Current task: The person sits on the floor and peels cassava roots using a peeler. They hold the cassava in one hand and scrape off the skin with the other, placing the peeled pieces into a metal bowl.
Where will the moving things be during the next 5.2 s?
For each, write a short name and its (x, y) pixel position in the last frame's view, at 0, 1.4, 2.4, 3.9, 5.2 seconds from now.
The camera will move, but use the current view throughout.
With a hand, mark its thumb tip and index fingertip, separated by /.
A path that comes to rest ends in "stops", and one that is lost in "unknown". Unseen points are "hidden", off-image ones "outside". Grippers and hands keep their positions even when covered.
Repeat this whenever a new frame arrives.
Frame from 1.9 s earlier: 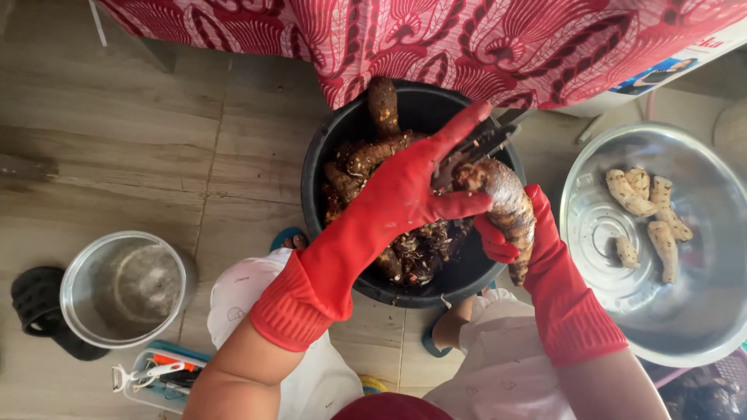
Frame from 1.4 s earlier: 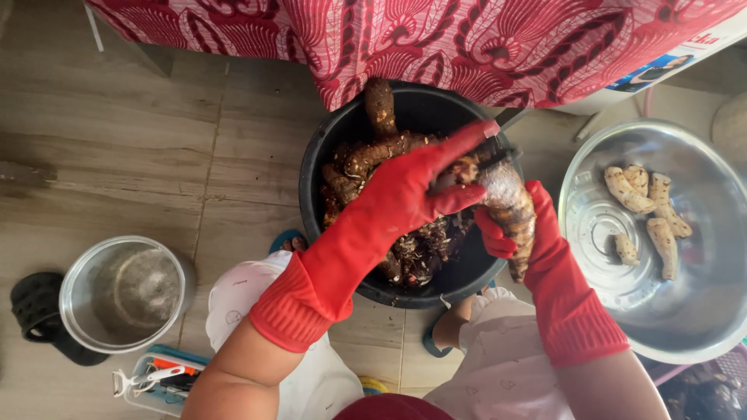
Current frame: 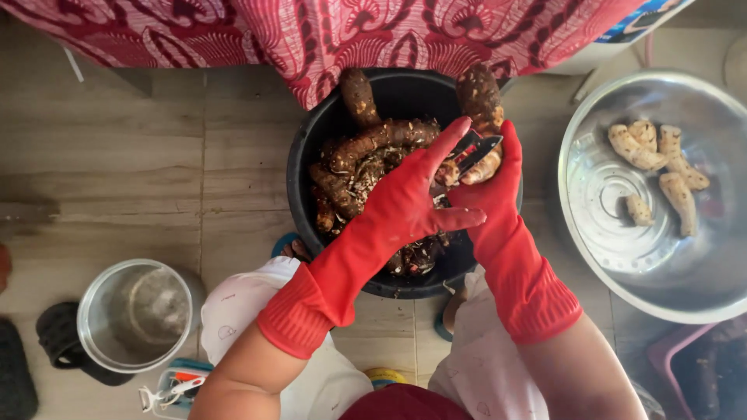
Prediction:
cassava root: (481, 126) (454, 157) (452, 237) (403, 242) (418, 264)
yellow-handled peeler: (462, 157) (362, 198) stops
blue peeler: hidden (393, 209) (434, 202) (393, 213) (426, 220)
left hand: (483, 223)/(466, 122) (393, 222)/(379, 207) (410, 230)/(406, 225) (391, 205)/(407, 242) (412, 236)/(398, 248)
right hand: (504, 126)/(474, 128) (422, 178)/(456, 147) (475, 215)/(442, 230) (414, 238)/(422, 233) (414, 221)/(411, 226)

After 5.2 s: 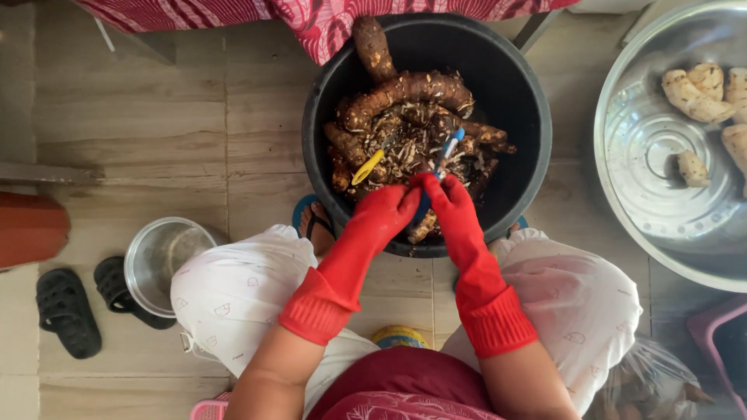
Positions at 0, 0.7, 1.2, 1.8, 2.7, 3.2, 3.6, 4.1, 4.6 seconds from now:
cassava root: (427, 217) (416, 227) (417, 229) (416, 226) (429, 198) (426, 205) (437, 176) (448, 184) (451, 191)
blue peeler: (438, 173) (437, 153) (443, 152) (434, 146) (410, 200) (406, 181) (437, 167) (446, 183) (449, 190)
left hand: (423, 190)/(410, 203) (443, 165)/(420, 174) (436, 167)/(425, 172) (440, 156)/(420, 160) (404, 198)/(403, 208) (396, 196)/(392, 187) (417, 180)/(421, 169) (423, 202)/(429, 182) (425, 213)/(429, 193)
right hand: (423, 172)/(421, 179) (423, 186)/(431, 183) (422, 184)/(430, 182) (420, 181)/(426, 180) (418, 208)/(447, 199) (410, 214)/(434, 207) (426, 185)/(449, 168) (436, 192)/(463, 173) (438, 201)/(459, 189)

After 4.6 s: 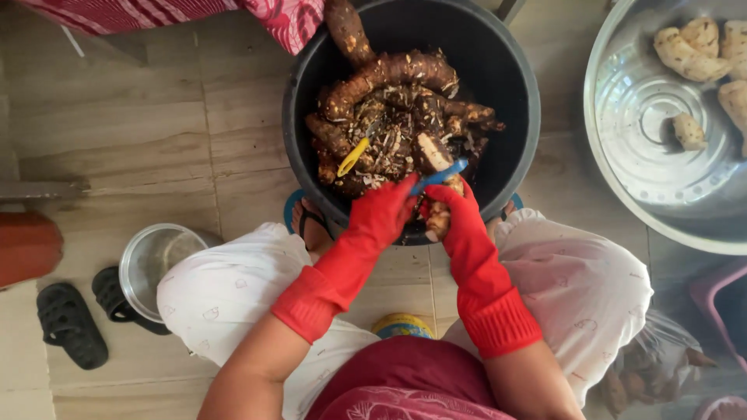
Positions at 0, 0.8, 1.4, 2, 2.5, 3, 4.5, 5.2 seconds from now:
cassava root: (439, 177) (441, 177) (437, 179) (434, 168) (432, 177) (429, 171) (433, 169) (423, 170)
blue peeler: (437, 177) (413, 144) (400, 148) (372, 141) (427, 155) (377, 128) (433, 171) (378, 145)
left hand: (414, 203)/(417, 181) (402, 167)/(401, 154) (389, 169)/(383, 158) (364, 158)/(360, 155) (410, 182)/(413, 163) (370, 148)/(361, 142) (409, 190)/(414, 167) (369, 159)/(363, 154)
right hand: (426, 189)/(448, 174) (425, 200)/(450, 179) (418, 199)/(451, 166) (422, 196)/(455, 152) (411, 196)/(427, 181) (410, 204)/(434, 171) (415, 198)/(439, 166) (417, 200)/(437, 156)

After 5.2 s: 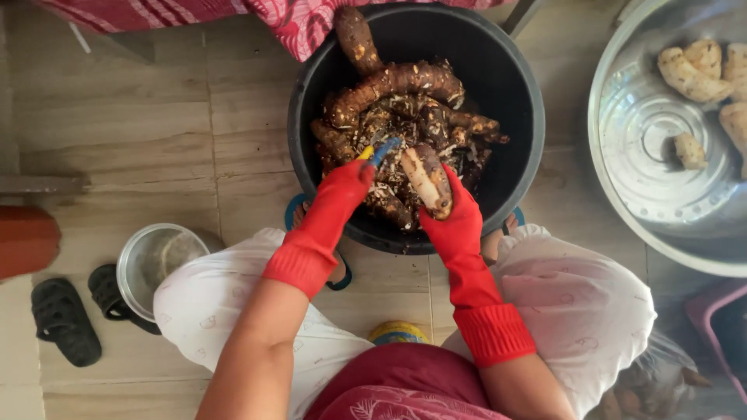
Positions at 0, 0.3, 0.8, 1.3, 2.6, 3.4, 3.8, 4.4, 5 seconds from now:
cassava root: (428, 181) (434, 179) (427, 178) (425, 181) (423, 182) (411, 185) (419, 184) (420, 174) (415, 175)
blue peeler: (383, 153) (409, 153) (392, 135) (423, 156) (412, 165) (375, 131) (407, 157) (397, 134) (385, 138)
left hand: (373, 167)/(368, 161) (395, 179)/(394, 164) (385, 160)/(378, 157) (413, 181)/(401, 162) (392, 184)/(391, 170) (370, 149)/(356, 139) (391, 181)/(382, 180) (384, 158)/(376, 154) (408, 163)/(386, 145)
right hand: (421, 210)/(443, 167) (423, 208)/(446, 168) (414, 212)/(439, 171) (393, 218)/(413, 193) (405, 217)/(426, 183) (405, 222)/(420, 181) (410, 220)/(432, 180) (421, 193)/(432, 178) (403, 214)/(424, 192)

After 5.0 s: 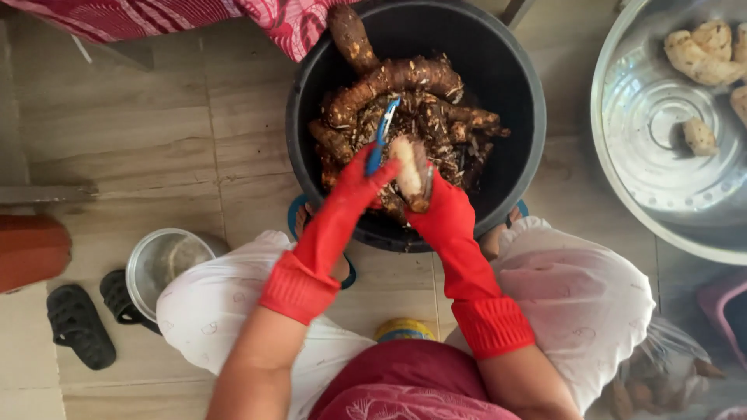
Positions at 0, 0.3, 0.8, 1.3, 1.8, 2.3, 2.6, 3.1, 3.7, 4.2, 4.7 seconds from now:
cassava root: (412, 173) (404, 165) (426, 159) (413, 167) (414, 168) (413, 168) (414, 161) (415, 159) (412, 165) stops
blue peeler: (381, 136) (363, 142) (364, 127) (400, 162) (403, 174) (385, 142) (397, 155) (399, 166) (383, 151) (391, 155) (375, 143)
left hand: (403, 161)/(382, 144) (389, 144)/(385, 146) (381, 143)/(368, 143) (382, 174)/(382, 163) (389, 190)/(384, 180) (378, 156)/(371, 154) (386, 174)/(382, 163) (389, 181)/(383, 173) (375, 165)/(368, 159) (378, 172)/(369, 175) (372, 168)/(364, 166)
right hand: (401, 212)/(422, 189) (402, 198)/(441, 143) (445, 156)/(443, 157) (426, 157)/(430, 170) (431, 156)/(430, 172) (426, 157)/(435, 166) (421, 155)/(432, 153) (418, 158)/(429, 153) (411, 163)/(424, 153) (404, 168)/(422, 154) (402, 173)/(421, 155)

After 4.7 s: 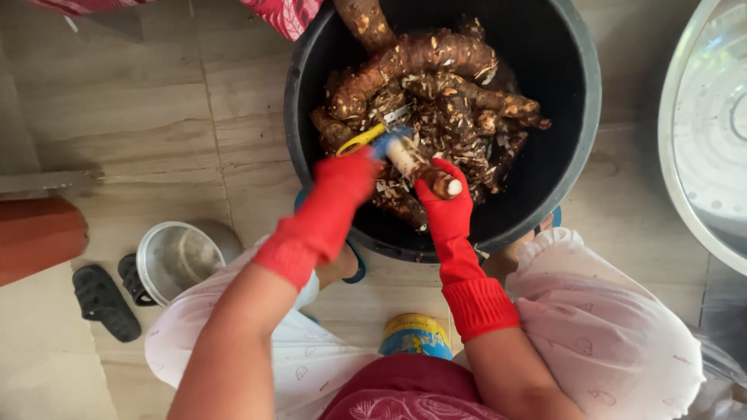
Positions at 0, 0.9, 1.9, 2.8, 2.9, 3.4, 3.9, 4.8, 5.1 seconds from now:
blue peeler: (388, 141) (416, 162) (376, 144) (401, 137) (425, 167) (420, 162) (418, 157) (389, 132) (420, 179)
left hand: (383, 172)/(375, 165) (402, 183)/(392, 180) (390, 152)/(390, 154) (396, 157)/(383, 154) (412, 188)/(399, 190) (407, 184)/(396, 186) (409, 177)/(397, 179) (377, 139)/(377, 149) (406, 198)/(397, 196)
right hand: (417, 182)/(440, 160) (422, 180)/(443, 158) (458, 148)/(443, 145) (426, 185)/(425, 179) (428, 178)/(424, 176) (439, 168)/(422, 183) (449, 168)/(422, 182) (453, 173)/(428, 185) (450, 168)/(431, 180)

